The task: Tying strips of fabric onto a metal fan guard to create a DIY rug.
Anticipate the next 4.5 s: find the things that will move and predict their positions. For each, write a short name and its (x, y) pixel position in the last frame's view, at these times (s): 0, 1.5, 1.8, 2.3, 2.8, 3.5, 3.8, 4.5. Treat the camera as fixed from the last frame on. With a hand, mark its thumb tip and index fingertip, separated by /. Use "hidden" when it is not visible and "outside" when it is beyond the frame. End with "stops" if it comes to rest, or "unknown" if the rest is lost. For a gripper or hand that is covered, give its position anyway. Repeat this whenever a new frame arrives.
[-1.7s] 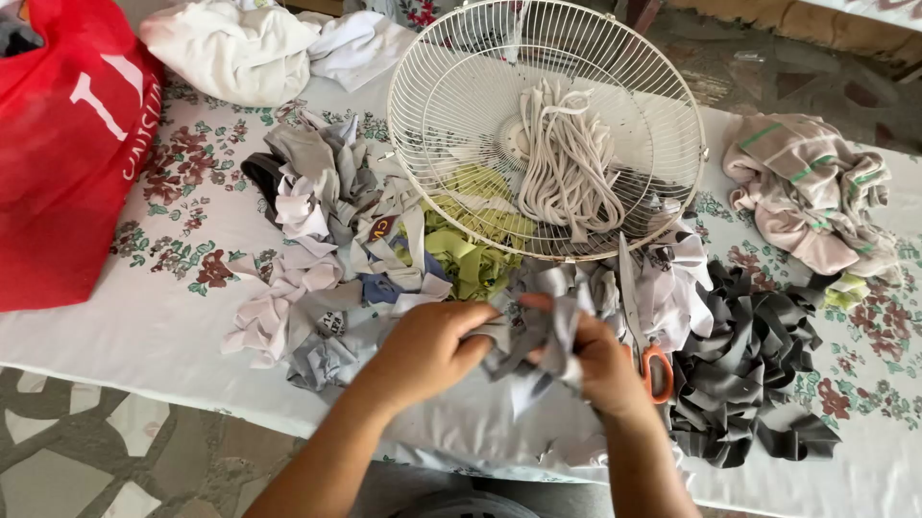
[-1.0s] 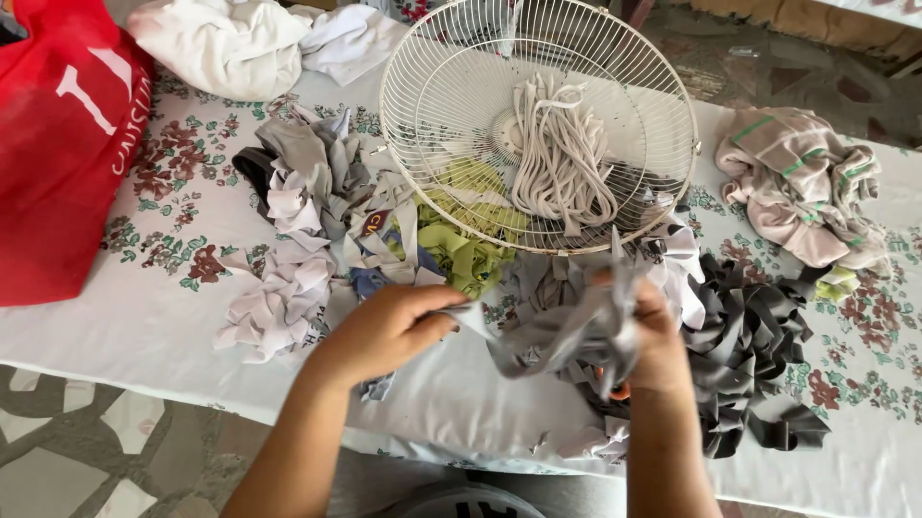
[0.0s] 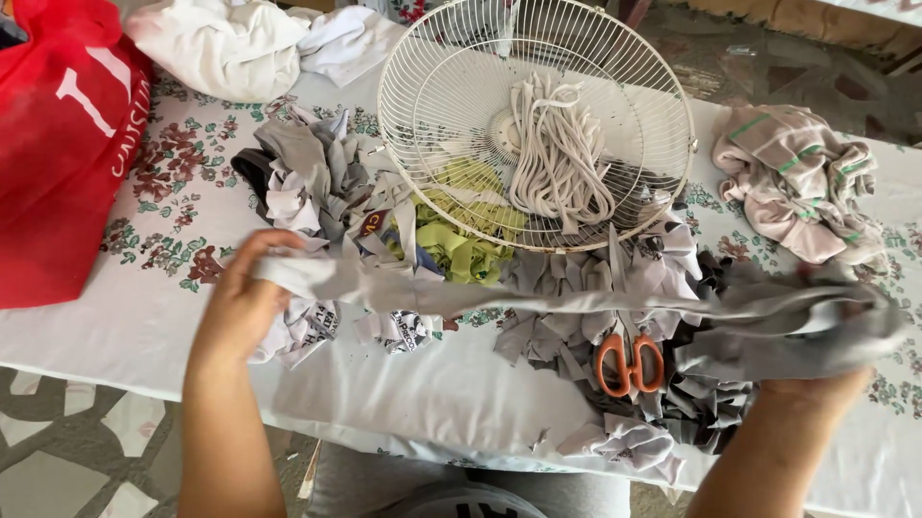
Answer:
white wire fan guard: (536, 125) (529, 111) (461, 119) (387, 204) (457, 270) (460, 263) (458, 269) (464, 260)
bunch of gray fabric strips: (778, 322) (413, 330) (431, 336) (363, 311) (346, 312) (196, 282) (305, 343) (227, 313)
bundle of white fabric strips: (558, 152) (558, 152) (505, 130) (482, 196) (512, 251) (508, 248) (504, 253) (502, 240)
left hand: (282, 254)/(298, 241) (467, 340)/(476, 309) (485, 297)/(487, 265) (445, 263)/(439, 237) (278, 245)/(275, 229) (175, 270)/(164, 252) (339, 344)/(349, 323) (353, 266)/(326, 212)
right hand: (868, 306)/(811, 284) (543, 223)/(533, 228) (559, 247)/(532, 250) (585, 356)/(547, 349) (632, 369)/(598, 364) (620, 356)/(616, 342) (635, 347)/(670, 310) (525, 255)/(527, 249)

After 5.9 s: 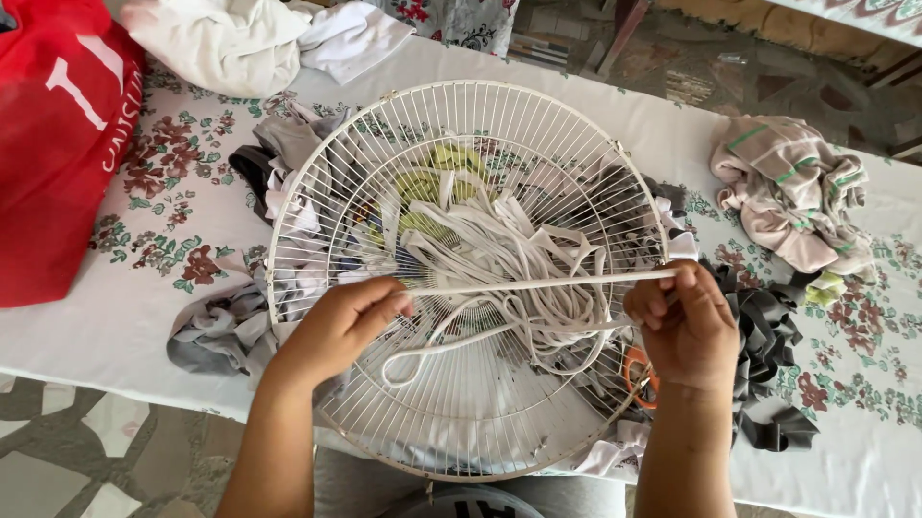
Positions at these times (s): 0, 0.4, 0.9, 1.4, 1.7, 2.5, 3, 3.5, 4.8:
white wire fan guard: (470, 281) (470, 281) (470, 281) (476, 269) (483, 276) (480, 263) (475, 273) stops
single white fabric strip: (536, 283) (536, 307) (519, 247) (538, 226) (616, 226) (591, 189) (562, 167) (550, 170) (548, 158)
left hand: (408, 311)/(408, 316) (396, 249)/(403, 258) (488, 261)/(487, 263) (371, 206)/(365, 184) (301, 229)/(295, 208) (423, 117)/(418, 78) (511, 125)/(524, 127) (491, 118)/(506, 129) (493, 106)/(493, 93)
right hand: (690, 276)/(668, 287) (695, 320)/(679, 340) (557, 250)/(543, 242) (549, 234)/(541, 222) (639, 206)/(639, 188) (587, 121)/(569, 119) (530, 94)/(522, 74) (506, 120)/(494, 98) (492, 63)/(501, 72)

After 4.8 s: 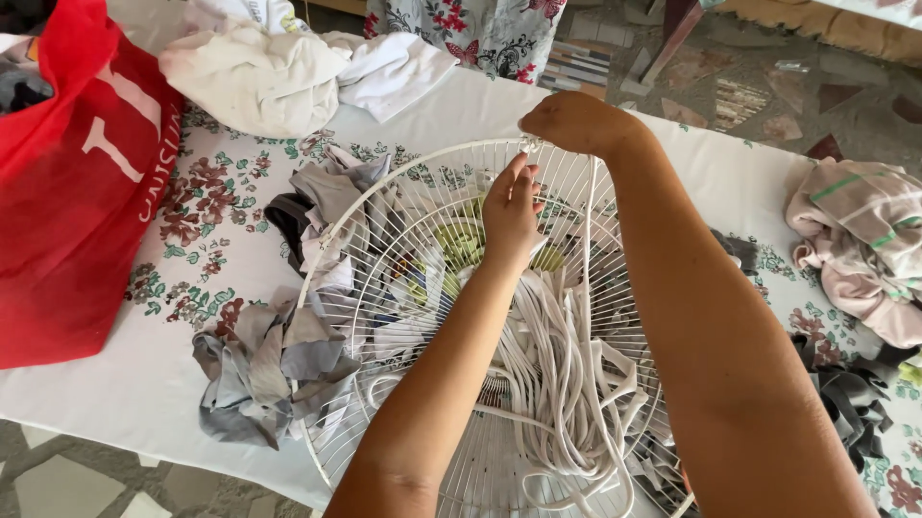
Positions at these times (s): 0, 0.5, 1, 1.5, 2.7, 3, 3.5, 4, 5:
white wire fan guard: (504, 350) (504, 350) (504, 350) (504, 350) (504, 350) (504, 350) (504, 350) (505, 357) (523, 266)
bundle of white fabric strips: (559, 371) (559, 371) (559, 371) (559, 371) (559, 371) (559, 371) (559, 371) (559, 371) (565, 340)
single white fabric strip: (588, 230) (591, 239) (588, 239) (570, 229) (583, 288) (622, 374) (530, 347) (517, 335) (537, 294)
left hand: (525, 173)/(526, 154) (527, 168)/(533, 164) (521, 176)/(523, 182) (521, 213)/(517, 208) (544, 467)/(524, 473) outside outside/(523, 506) outside (482, 479)/(497, 457)
right hand: (525, 126)/(535, 131) (524, 115)/(532, 143) (543, 147)/(526, 135) (560, 163)/(552, 150) (638, 491)/(616, 456) outside (558, 503)/(555, 469) outside outside/(501, 458)

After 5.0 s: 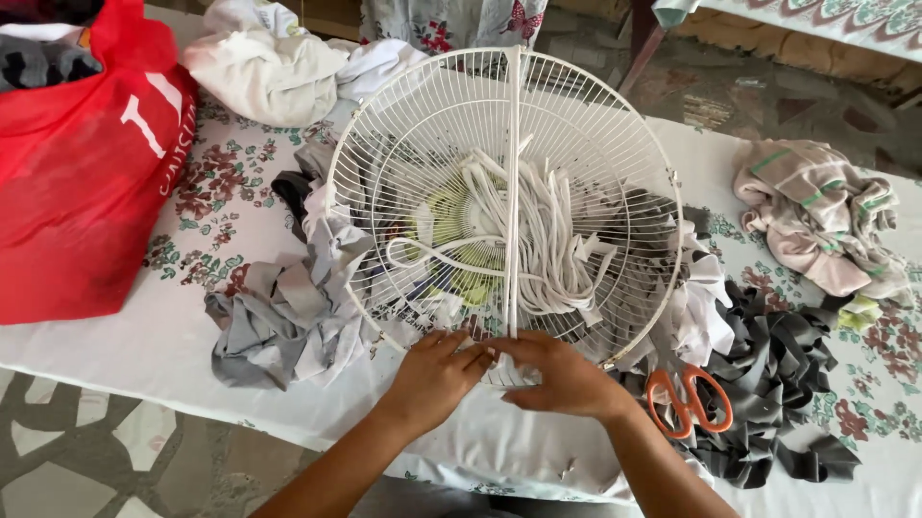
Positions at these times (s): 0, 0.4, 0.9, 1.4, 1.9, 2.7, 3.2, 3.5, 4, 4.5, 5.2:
single white fabric strip: (513, 209) (516, 207) (519, 216) (521, 217) (513, 215) (521, 213) (510, 215) (517, 220) (514, 237) stops
left hand: (471, 373)/(484, 356) (487, 427)/(491, 410) (486, 376)/(498, 373) (495, 388)/(506, 384) (480, 374)/(501, 390) (480, 373)/(503, 380) (497, 393)/(512, 384) (526, 420)/(527, 420) (520, 474)/(512, 469) (514, 400)/(528, 409) (506, 406)/(521, 423)
right hand: (513, 397)/(486, 342) (517, 363)/(506, 347) (529, 352)/(508, 345) (533, 344)/(516, 336) (527, 346)/(515, 341) (528, 332)/(518, 327) (512, 348)/(498, 345) (517, 349)/(505, 340) (524, 428)/(509, 403) (520, 445)/(512, 432) (528, 399)/(524, 382)

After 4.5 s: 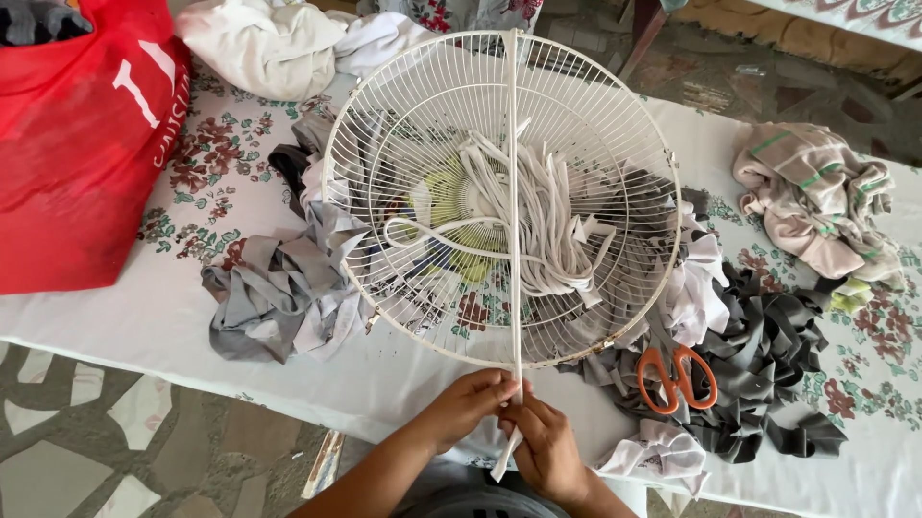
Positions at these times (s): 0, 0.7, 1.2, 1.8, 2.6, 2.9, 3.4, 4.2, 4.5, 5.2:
left hand: (511, 386)/(524, 395) (503, 393)/(517, 410) (500, 376)/(521, 388) (507, 382)/(526, 387) (506, 364)/(523, 370) (505, 368)/(529, 374) (503, 374)/(518, 391) (508, 410)/(508, 428) (504, 417)/(497, 437) (491, 383)/(502, 388)
right hand: (517, 431)/(508, 418) (526, 384)/(522, 367) (544, 387)/(541, 375) (559, 267)/(558, 260) (530, 374)/(542, 378) (518, 434)/(524, 429) (529, 390)/(529, 377) (513, 389)/(507, 363) (509, 406)/(496, 378) (511, 418)/(498, 397)

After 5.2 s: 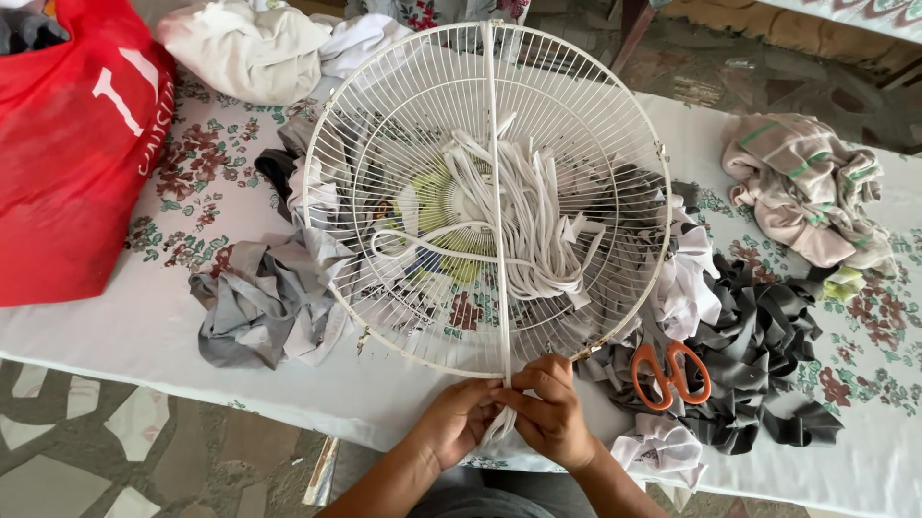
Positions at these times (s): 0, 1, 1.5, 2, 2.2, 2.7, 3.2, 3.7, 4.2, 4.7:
left hand: (490, 376)/(501, 381) (507, 369)/(514, 373) (508, 377)/(513, 392) (527, 416)/(514, 414) (529, 411)/(515, 412) (519, 387)/(535, 377) (506, 409)/(495, 402) (501, 402)/(466, 407) (505, 377)/(497, 401) (487, 356)/(494, 373)
right hand: (510, 411)/(497, 390) (520, 411)/(510, 404) (537, 391)/(528, 380) (513, 407)/(512, 385) (520, 395)/(513, 385) (525, 377)/(512, 386) (523, 390)/(526, 378) (518, 398)/(531, 396) (524, 392)/(530, 392) (517, 391)/(525, 402)

